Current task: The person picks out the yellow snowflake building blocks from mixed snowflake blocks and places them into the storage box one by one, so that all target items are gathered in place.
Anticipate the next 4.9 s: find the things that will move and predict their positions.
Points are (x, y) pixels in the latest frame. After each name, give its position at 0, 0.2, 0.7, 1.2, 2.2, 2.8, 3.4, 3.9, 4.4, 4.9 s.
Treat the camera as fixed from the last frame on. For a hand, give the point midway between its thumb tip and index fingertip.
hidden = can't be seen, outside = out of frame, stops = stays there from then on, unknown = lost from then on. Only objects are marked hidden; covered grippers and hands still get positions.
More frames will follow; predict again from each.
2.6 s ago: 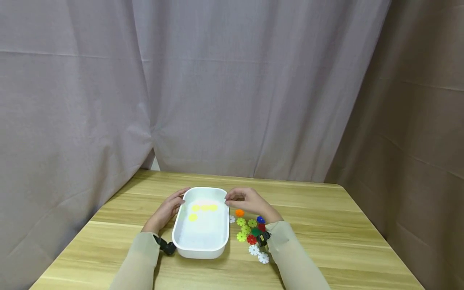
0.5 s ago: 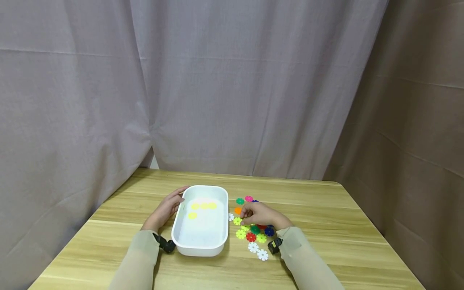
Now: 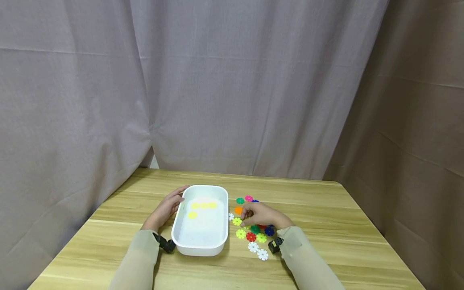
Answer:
yellow snowflake block: (237, 222) (236, 222) (236, 221) (237, 219) (236, 218) (235, 219) (235, 219) (235, 218) (232, 212) (233, 209)
right hand: (249, 221) (248, 220) (245, 221) (245, 218) (244, 216) (244, 217) (243, 217) (244, 217) (242, 211) (241, 206)

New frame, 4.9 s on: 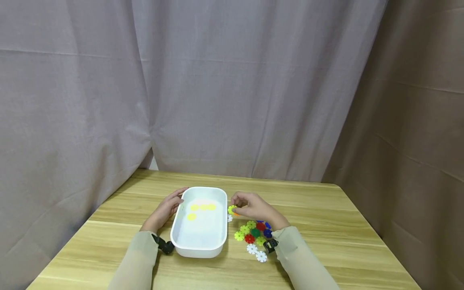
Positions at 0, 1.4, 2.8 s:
yellow snowflake block: (232, 210) (218, 206) (199, 207)
right hand: (240, 208) (226, 205) (207, 204)

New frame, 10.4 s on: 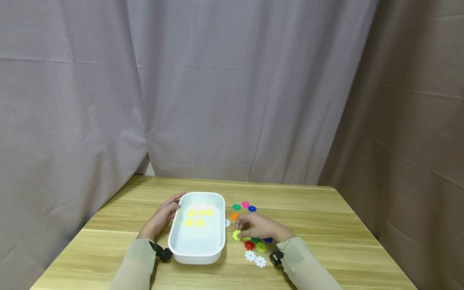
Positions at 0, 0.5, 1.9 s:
yellow snowflake block: (237, 235) (236, 228) (227, 211)
right hand: (245, 232) (244, 226) (235, 208)

